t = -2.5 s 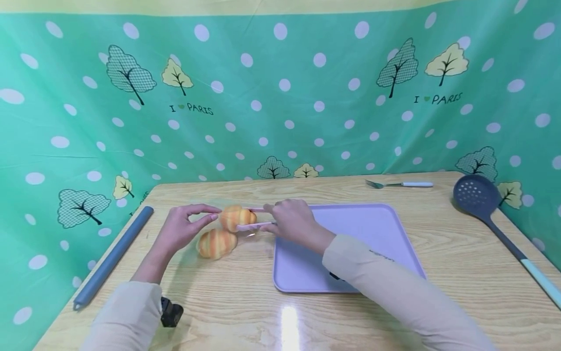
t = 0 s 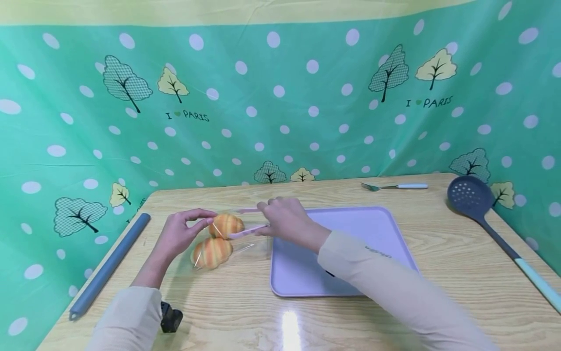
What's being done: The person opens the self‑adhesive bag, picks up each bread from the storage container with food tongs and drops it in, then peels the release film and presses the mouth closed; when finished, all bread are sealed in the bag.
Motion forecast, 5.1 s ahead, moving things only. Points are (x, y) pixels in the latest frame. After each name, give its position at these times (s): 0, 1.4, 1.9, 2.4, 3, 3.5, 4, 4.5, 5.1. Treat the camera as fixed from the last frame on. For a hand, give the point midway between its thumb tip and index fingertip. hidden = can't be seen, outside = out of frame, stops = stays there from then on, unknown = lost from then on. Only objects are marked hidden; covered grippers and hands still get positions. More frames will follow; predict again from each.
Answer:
pink food tongs: (253, 222) (311, 206) (354, 202) (392, 205) (424, 220) (439, 231) (444, 241) (444, 244) (442, 250)
right hand: (256, 226) (303, 207) (343, 206) (377, 210) (413, 221) (429, 235) (435, 244) (436, 241) (428, 225)

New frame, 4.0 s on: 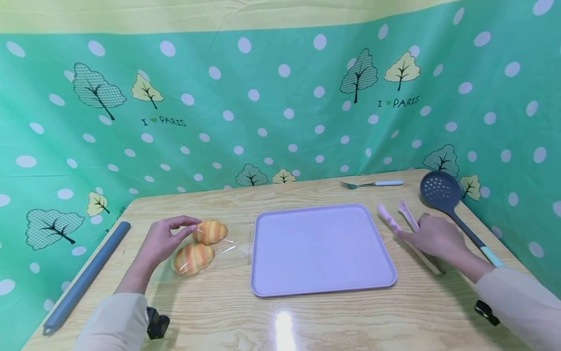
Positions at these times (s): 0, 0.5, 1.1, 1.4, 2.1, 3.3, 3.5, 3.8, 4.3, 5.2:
right hand: (407, 237) (408, 234) (400, 220) (373, 215) (300, 223) (232, 245) (229, 250) (229, 256) (230, 260) (225, 268)

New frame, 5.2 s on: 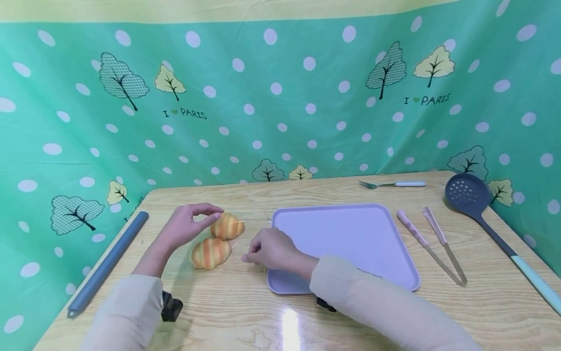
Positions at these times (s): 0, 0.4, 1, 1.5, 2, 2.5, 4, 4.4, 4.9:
striped croissant bread: (227, 227) (227, 227) (227, 227) (227, 227) (232, 230) (219, 230) (215, 219) (212, 213) (212, 215)
striped croissant bread: (211, 253) (211, 253) (211, 253) (211, 253) (223, 252) (216, 258) (245, 230) (243, 222) (243, 222)
clear self-adhesive bag: (220, 245) (219, 246) (222, 244) (224, 243) (221, 244) (217, 246) (228, 231) (226, 225) (226, 223)
left hand: (217, 215) (238, 201) (250, 205) (251, 214) (246, 211) (229, 202) (190, 185) (181, 179) (176, 179)
right hand: (244, 264) (241, 272) (242, 274) (243, 273) (243, 270) (243, 257) (258, 205) (258, 194) (256, 191)

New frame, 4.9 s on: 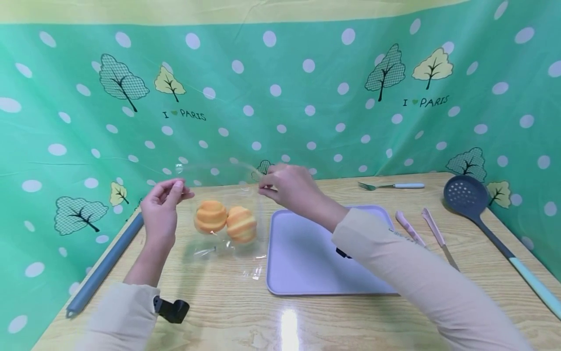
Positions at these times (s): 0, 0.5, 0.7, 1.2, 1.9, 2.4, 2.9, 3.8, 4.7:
striped croissant bread: (210, 216) (213, 221) (213, 223) (214, 224) (213, 225) (208, 219) (211, 227) stops
left hand: (176, 180) (181, 190) (182, 191) (182, 191) (179, 191) (166, 187) (167, 197) (171, 192) (180, 186)
right hand: (255, 192) (255, 200) (253, 196) (262, 181) (255, 191) (253, 187) (255, 193) (256, 186) (188, 183)

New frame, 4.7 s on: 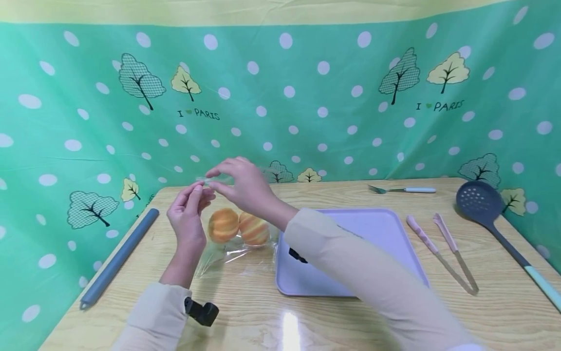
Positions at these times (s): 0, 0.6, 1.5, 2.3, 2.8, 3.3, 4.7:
thin clear release film strip: hidden hidden hidden hidden (222, 174) (230, 171) (266, 164)
left hand: (196, 184) (203, 182) (209, 183) (212, 181) (210, 180) (206, 181) (193, 182)
right hand: (204, 181) (204, 181) (209, 179) (215, 174) (221, 166) (228, 165) (281, 150)

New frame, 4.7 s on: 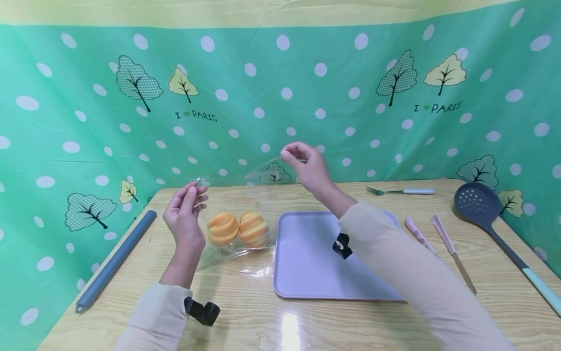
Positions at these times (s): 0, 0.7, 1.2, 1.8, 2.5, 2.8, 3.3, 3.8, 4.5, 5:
thin clear release film strip: (263, 166) (284, 164) (296, 164) (311, 164) (324, 168) (330, 166) (344, 161) (352, 175) (315, 278) (293, 317)
right hand: (278, 152) (308, 151) (329, 150) (352, 147) (368, 151) (374, 147) (381, 140) (358, 161) (299, 247) (262, 293)

